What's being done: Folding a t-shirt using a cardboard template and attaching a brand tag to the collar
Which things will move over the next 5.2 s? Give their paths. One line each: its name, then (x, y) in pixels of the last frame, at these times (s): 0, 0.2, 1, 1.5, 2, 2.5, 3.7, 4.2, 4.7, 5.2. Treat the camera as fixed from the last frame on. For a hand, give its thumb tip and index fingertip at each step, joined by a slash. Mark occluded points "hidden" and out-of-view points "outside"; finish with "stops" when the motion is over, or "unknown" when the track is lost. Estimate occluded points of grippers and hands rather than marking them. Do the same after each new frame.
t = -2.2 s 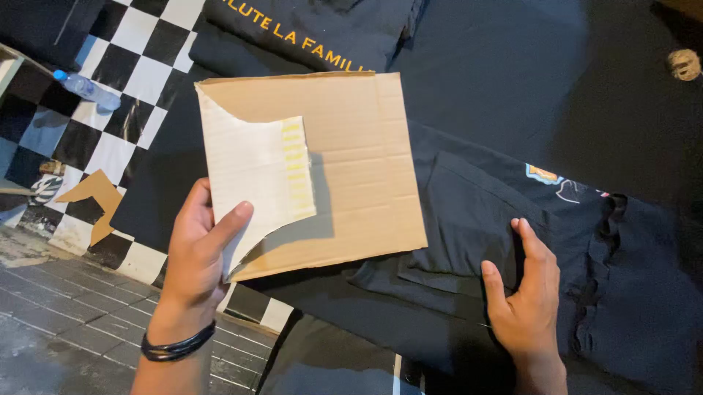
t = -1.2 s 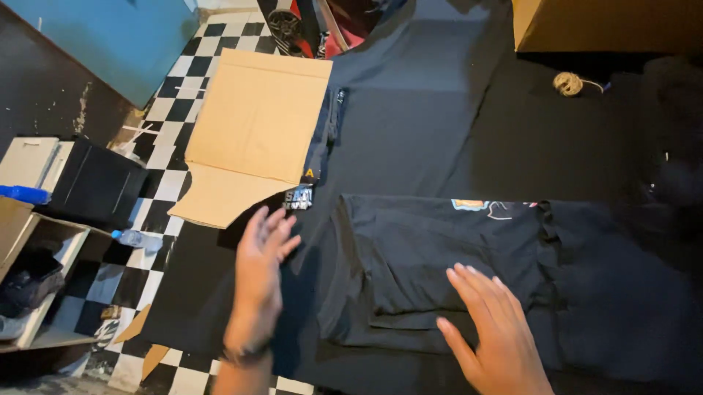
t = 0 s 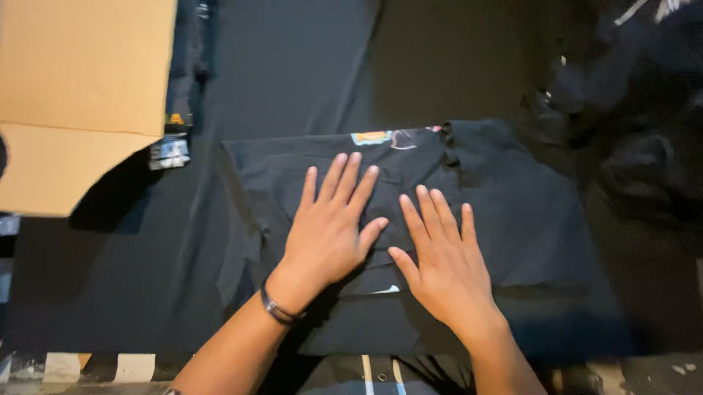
black t-shirt with colorful cartoon print and yellow lettering: (401, 214) (401, 214) (398, 222) (386, 212) (407, 196) (362, 203) (309, 215) (300, 216) stops
left hand: (385, 222)/(375, 169) (388, 220)/(379, 164) (470, 130)/(459, 106) (544, 166)/(560, 158) (420, 151)/(415, 140) (341, 171)/(332, 150) (222, 180)/(216, 183) (225, 181)/(208, 159) (311, 195)/(306, 152) (315, 313)/(330, 269)
right hand: (392, 251)/(403, 198) (417, 258)/(432, 205) (510, 265)/(528, 234) (563, 272)/(584, 275) (433, 296)/(423, 291) (392, 291)/(367, 265) (255, 293)/(246, 291) (282, 309)/(288, 277) (354, 270)/(369, 233) (376, 293)/(365, 270)

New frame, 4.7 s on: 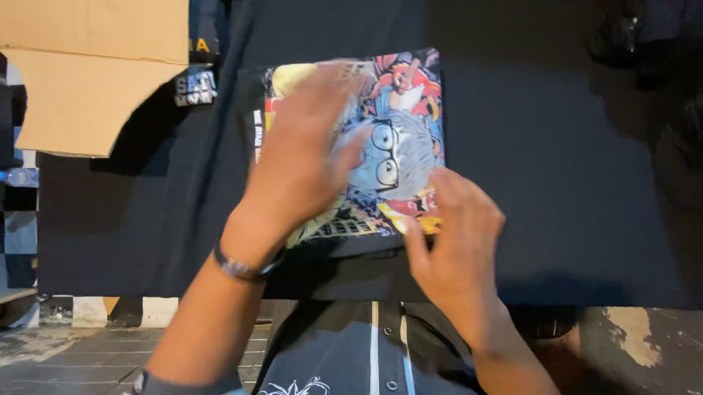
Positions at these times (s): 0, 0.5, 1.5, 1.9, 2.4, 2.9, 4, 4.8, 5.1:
left hand: (367, 132)/(365, 77) (366, 262)/(386, 215) (404, 198)/(388, 134) (350, 112)/(327, 56) (351, 121)/(315, 67) (356, 126)/(354, 83) (400, 208)/(392, 146) (374, 158)/(360, 108) (366, 147)/(366, 113)
right hand: (410, 217)/(433, 175) (429, 243)/(420, 218) (429, 189)/(467, 137) (373, 121)/(403, 60) (374, 122)/(407, 70) (388, 177)/(400, 118) (549, 248)/(577, 207) (430, 167)/(378, 142) (438, 164)/(392, 126)

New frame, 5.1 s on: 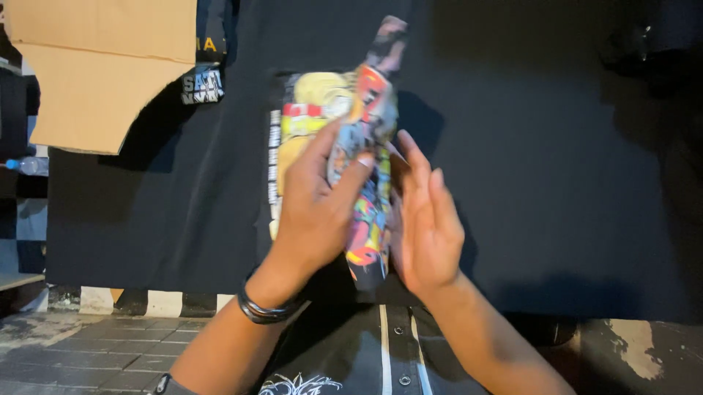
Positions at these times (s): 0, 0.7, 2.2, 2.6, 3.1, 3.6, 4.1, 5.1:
black t-shirt with colorful cartoon print and yellow lettering: (346, 165) (489, 191) (489, 135) (533, 152) (511, 148) (530, 139) (523, 143) (501, 142)
left hand: (367, 157)/(369, 122) (371, 178)/(400, 113) (498, 226)/(500, 225) (600, 269)/(585, 231) (596, 133)/(584, 128) (651, 124)/(632, 121) (617, 135)/(601, 132) (401, 116)/(404, 117)
right hand: (439, 176)/(395, 134) (454, 146)/(460, 101) (530, 174)/(554, 166) (599, 184)/(605, 171) (587, 188)/(588, 197) (570, 205)/(561, 194) (627, 174)/(615, 154) (425, 142)/(446, 143)

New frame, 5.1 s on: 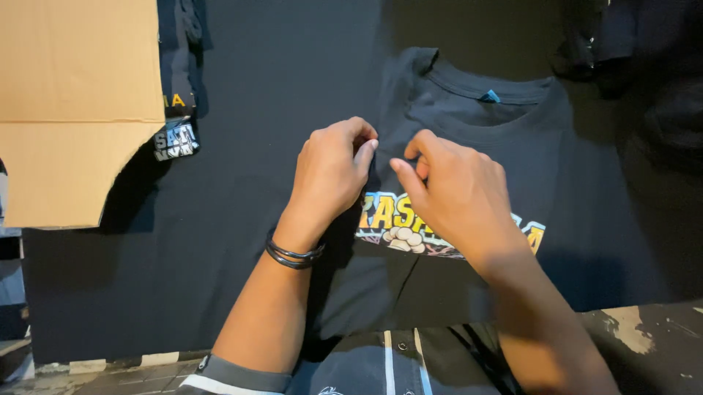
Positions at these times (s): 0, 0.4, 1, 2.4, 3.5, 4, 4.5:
left hand: (370, 144)/(373, 143) (359, 142)/(367, 142) (386, 155)/(388, 145) (400, 68)/(403, 80) (408, 68)/(401, 48) (461, 141)/(471, 89) (465, 179)/(470, 123)
right hand: (397, 166)/(417, 165) (398, 149)/(417, 161) (421, 144)/(423, 163) (565, 115)/(561, 112) (579, 113)/(593, 94) (546, 154)/(576, 108) (479, 210)/(512, 157)

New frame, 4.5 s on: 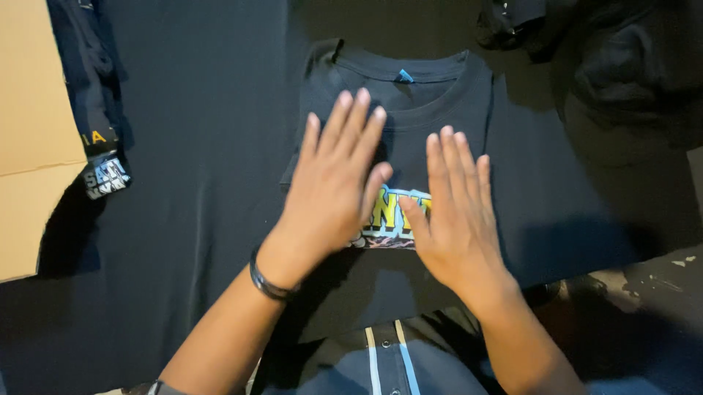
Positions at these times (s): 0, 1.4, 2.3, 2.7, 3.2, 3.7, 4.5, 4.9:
left hand: (389, 168)/(382, 111) (384, 105)/(398, 68) (385, 106)/(396, 75) (325, 64)/(323, 41) (324, 46)/(320, 35) (329, 46)/(320, 32) (386, 97)/(393, 95) (389, 96)/(400, 94)
right hand: (404, 198)/(431, 139) (415, 111)/(404, 95) (480, 80)/(487, 69) (485, 81)/(495, 70) (488, 83)/(492, 75) (489, 82)/(502, 61) (451, 91)/(453, 76) (451, 95)/(453, 79)

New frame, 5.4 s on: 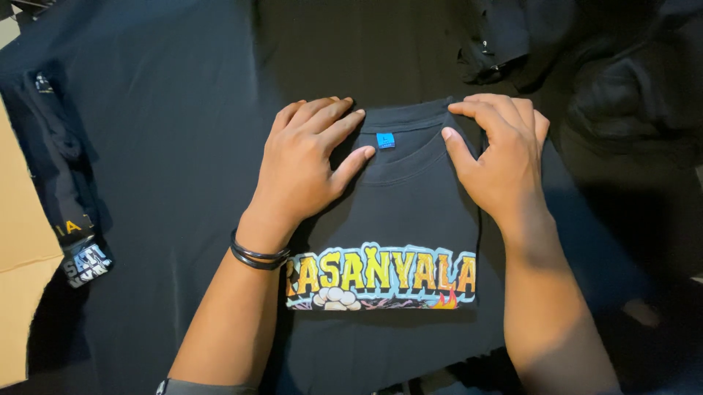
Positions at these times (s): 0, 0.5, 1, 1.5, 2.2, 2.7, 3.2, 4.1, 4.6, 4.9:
left hand: (370, 147)/(361, 113) (374, 151)/(362, 104) (308, 133)/(284, 96) (282, 246)/(279, 228) (291, 244)/(282, 223) (293, 248)/(298, 239) (288, 242)/(277, 240) (237, 239)/(263, 244) (307, 257)/(287, 241) (303, 260)/(289, 248)
right hand: (449, 129)/(453, 110) (484, 125)/(488, 102) (498, 120)/(499, 94) (365, 300)/(365, 255) (332, 215)/(316, 216) (333, 217)/(318, 221) (354, 218)/(347, 233) (313, 213)/(281, 201) (299, 227)/(273, 176) (296, 212)/(277, 159)

